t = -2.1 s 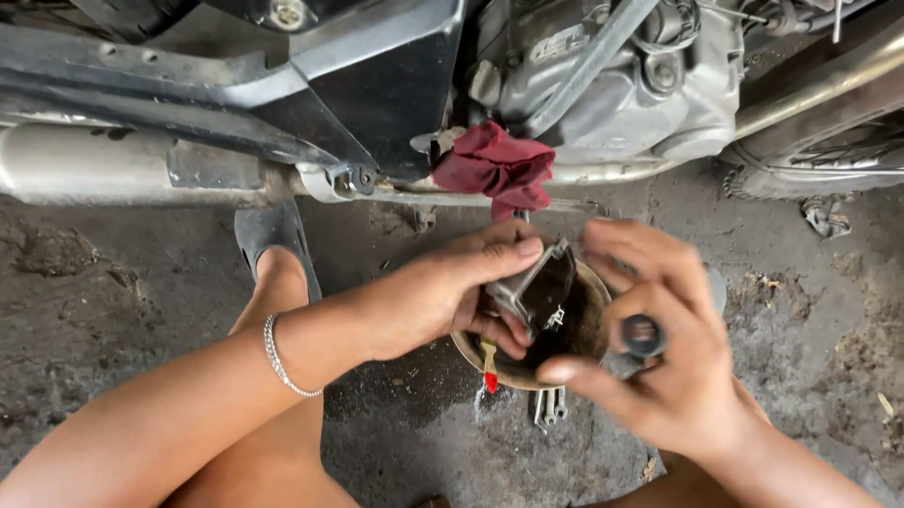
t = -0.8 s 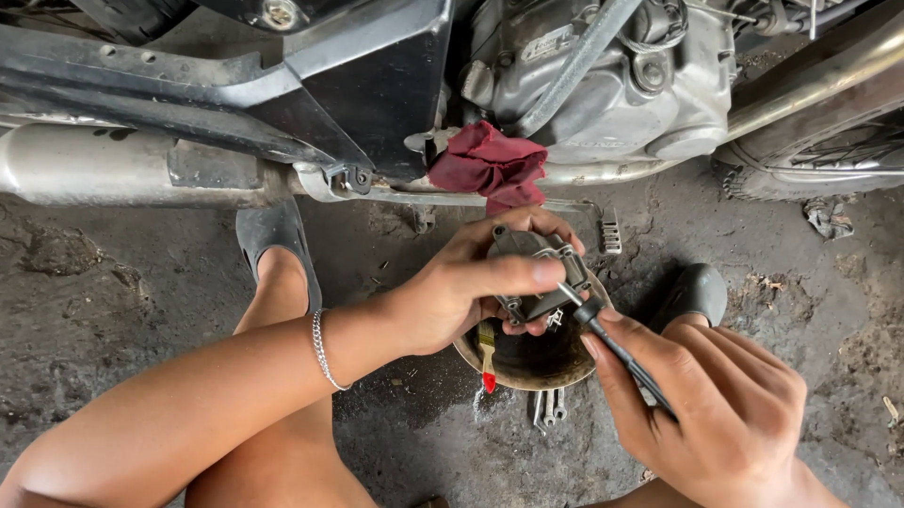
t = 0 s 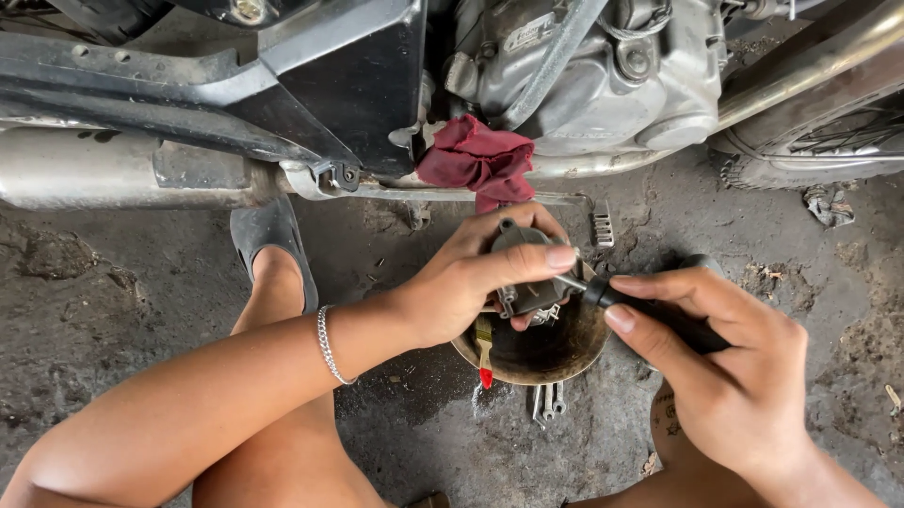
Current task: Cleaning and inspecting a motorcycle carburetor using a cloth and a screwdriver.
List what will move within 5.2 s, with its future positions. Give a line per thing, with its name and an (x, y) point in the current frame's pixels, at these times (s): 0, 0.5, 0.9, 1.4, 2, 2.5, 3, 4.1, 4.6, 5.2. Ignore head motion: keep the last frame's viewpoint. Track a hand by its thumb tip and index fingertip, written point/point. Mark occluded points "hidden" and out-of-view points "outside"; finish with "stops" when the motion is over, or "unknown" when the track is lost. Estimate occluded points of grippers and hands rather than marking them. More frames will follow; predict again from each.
black-handled screwdriver: (633, 299) (615, 330) (592, 327) (588, 334) (607, 355) (634, 338) (606, 355) (592, 353) (580, 350) (594, 353)
left hand: (564, 261)/(558, 267) (554, 227)/(550, 248) (558, 238)/(556, 255) (554, 250)/(544, 260) (579, 291)/(544, 278) (553, 249)/(539, 249) (553, 252)/(539, 255) (551, 247)/(541, 267) (563, 264)/(542, 275) (558, 255)/(544, 260)
right hand: (613, 315)/(617, 284) (600, 325)/(618, 321) (576, 333)/(592, 319) (575, 345)/(596, 331) (584, 341)/(596, 334) (616, 350)/(635, 319) (601, 350)/(610, 334) (584, 355)/(591, 339) (574, 374)/(584, 355) (589, 370)/(606, 356)

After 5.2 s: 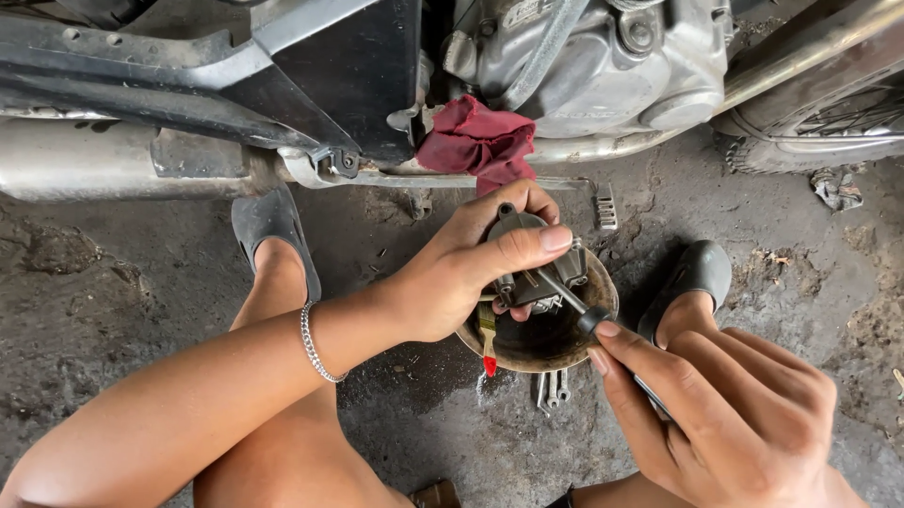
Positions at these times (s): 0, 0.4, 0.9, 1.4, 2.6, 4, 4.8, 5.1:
metal carburetor float bowl: (538, 264) (526, 261) (474, 360) (492, 267) (504, 252) (419, 257) (482, 266) (509, 287)
black-handled screwdriver: (599, 336) (623, 359) (602, 409) (622, 371) (655, 343) (638, 318) (585, 330) (566, 342)
left hand: (561, 236)/(547, 242) (560, 282)/(552, 255) (505, 409)/(523, 320) (496, 242)/(507, 225) (496, 194)/(529, 223) (419, 214)/(416, 237) (487, 214)/(467, 247) (520, 241)/(515, 273)
right hand: (593, 352)/(610, 338) (596, 355)/(616, 337) (583, 432)/(611, 404) (607, 384)/(636, 361) (642, 353)/(678, 330) (649, 346)/(654, 315) (601, 338)/(594, 292) (584, 347)/(577, 318)

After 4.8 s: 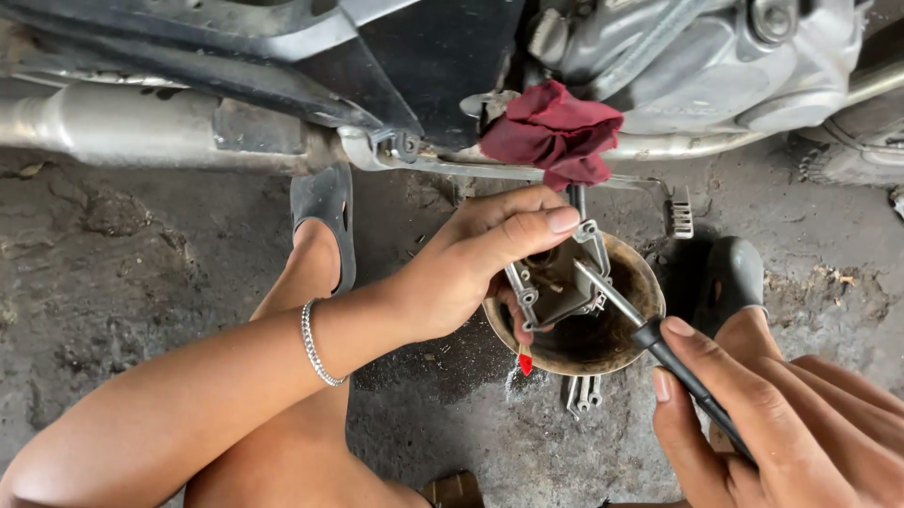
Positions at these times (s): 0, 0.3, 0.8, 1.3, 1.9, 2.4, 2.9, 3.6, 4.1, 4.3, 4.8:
metal carburetor float bowl: (557, 275) (580, 298) (582, 300) (581, 289) (580, 280) (573, 267) (575, 279) (565, 278) (589, 304) (594, 283) (584, 292)
black-handled screwdriver: (661, 353) (641, 364) (654, 376) (667, 324) (675, 363) (710, 371) (648, 374) (655, 410) (633, 323) (608, 317) (706, 335)
left hand: (569, 219)/(541, 252) (600, 251)/(585, 283) (630, 309)/(601, 305) (612, 259)/(586, 273) (598, 248)/(591, 249) (597, 226)/(583, 242) (611, 249)/(584, 258) (612, 288)/(592, 268) (649, 335)/(608, 310) (615, 335)/(606, 302) (611, 242)/(609, 258)
right hand: (676, 362)/(677, 313) (661, 372)/(655, 339) (639, 377)/(647, 339) (657, 348)/(648, 298) (673, 378)/(682, 328) (709, 392)/(720, 335) (649, 403)/(652, 339) (664, 446)/(662, 375) (642, 364)/(660, 308) (592, 362)/(626, 294) (704, 363)/(732, 311)

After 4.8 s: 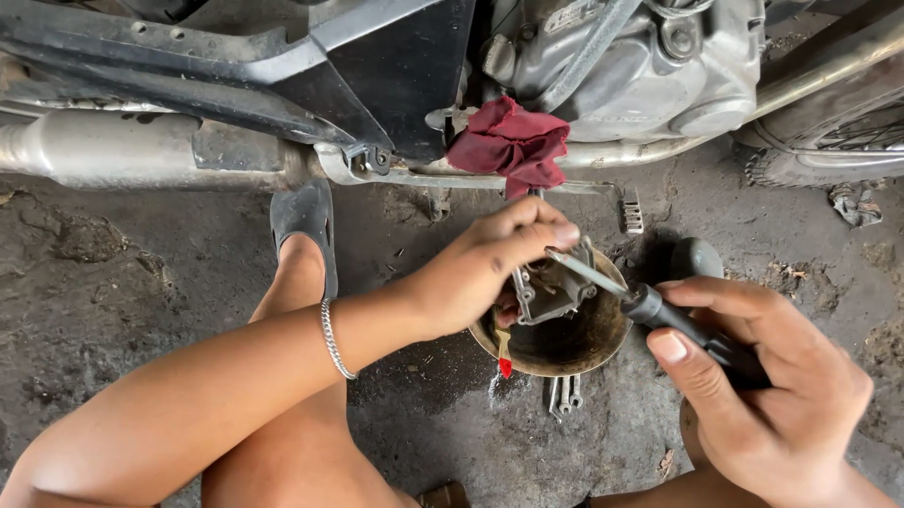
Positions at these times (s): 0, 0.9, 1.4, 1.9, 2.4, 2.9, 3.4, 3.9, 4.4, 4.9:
metal carburetor float bowl: (549, 281) (579, 280) (567, 280) (562, 277) (528, 260) (515, 238) (525, 236) (546, 243) (552, 253) (533, 255)
black-handled screwdriver: (657, 313) (633, 339) (619, 329) (613, 326) (689, 399) (612, 410) (606, 412) (601, 408) (616, 402) (673, 358)
left hand: (569, 234)/(571, 250) (587, 246)/(594, 237) (570, 238)/(581, 242) (559, 226)/(573, 234) (555, 296)/(562, 227) (540, 279)/(534, 204) (544, 290)/(546, 208) (547, 278)/(571, 227) (555, 300)/(581, 230) (530, 230)/(568, 211)
right hand: (657, 338)/(677, 291) (626, 336)/(647, 326) (615, 338)/(630, 318) (603, 340)/(627, 315) (662, 420)/(699, 373) (621, 441)/(608, 394) (600, 485)/(603, 390) (595, 465)/(600, 390) (621, 431)/(617, 378) (662, 362)/(693, 335)

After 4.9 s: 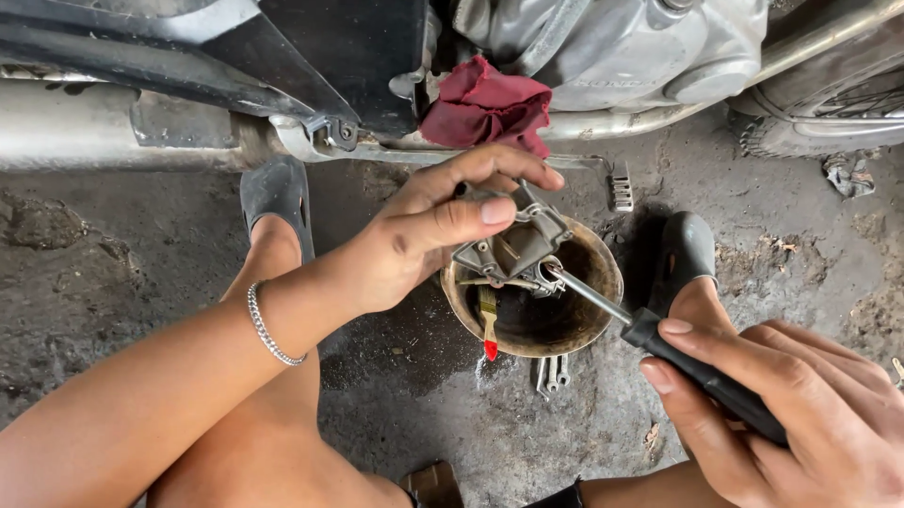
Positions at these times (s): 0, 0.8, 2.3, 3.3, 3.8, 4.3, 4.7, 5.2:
metal carburetor float bowl: (510, 237) (533, 275) (549, 271) (536, 271) (535, 256) (545, 269) (541, 275) (537, 277)
black-handled screwdriver: (662, 346) (606, 348) (621, 357) (635, 327) (655, 327) (605, 326) (596, 323) (590, 322)
left hand: (505, 210)/(549, 187) (543, 231)/(578, 219) (565, 252)/(581, 205) (563, 241)/(579, 204) (559, 225)/(572, 189) (568, 234)/(572, 200) (565, 234)/(566, 210) (566, 235)/(563, 216)
right hand: (650, 350)/(685, 321) (599, 357)/(618, 337) (606, 355)/(629, 333) (613, 330)/(632, 308) (632, 332)/(667, 305) (595, 343)/(617, 314) (592, 340)/(602, 313) (583, 342)/(596, 315)

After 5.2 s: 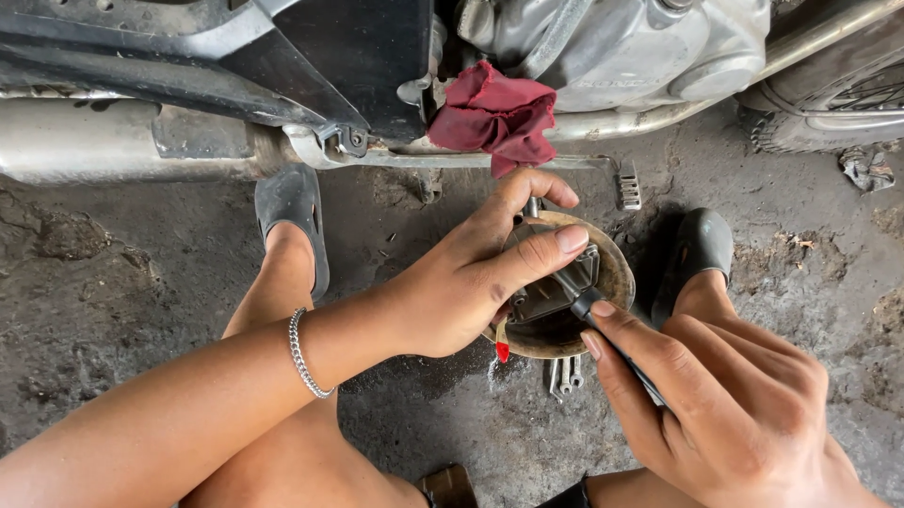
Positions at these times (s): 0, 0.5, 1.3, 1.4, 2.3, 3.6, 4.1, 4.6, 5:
metal carburetor float bowl: (545, 277) (541, 276) (519, 246) (518, 253) (472, 321) (497, 278) (503, 235) (527, 274) (529, 301)
black-handled screwdriver: (599, 320) (626, 291) (637, 382) (649, 379) (630, 247) (700, 243) (666, 325) (592, 325) (571, 349)
left hand: (573, 235)/(570, 216) (566, 238)/(558, 235) (564, 286)/(560, 188) (559, 286)/(554, 187) (481, 370)/(544, 207) (524, 311)/(572, 176) (498, 189)/(532, 170) (539, 212)/(530, 250) (559, 246)/(559, 275)
right hand: (592, 341)/(605, 314) (610, 307)/(602, 277) (627, 408)/(619, 368) (636, 406)/(627, 357) (643, 256)/(624, 240) (738, 264)/(715, 226) (683, 347)/(680, 324) (590, 349)/(601, 322) (563, 349)/(601, 406)

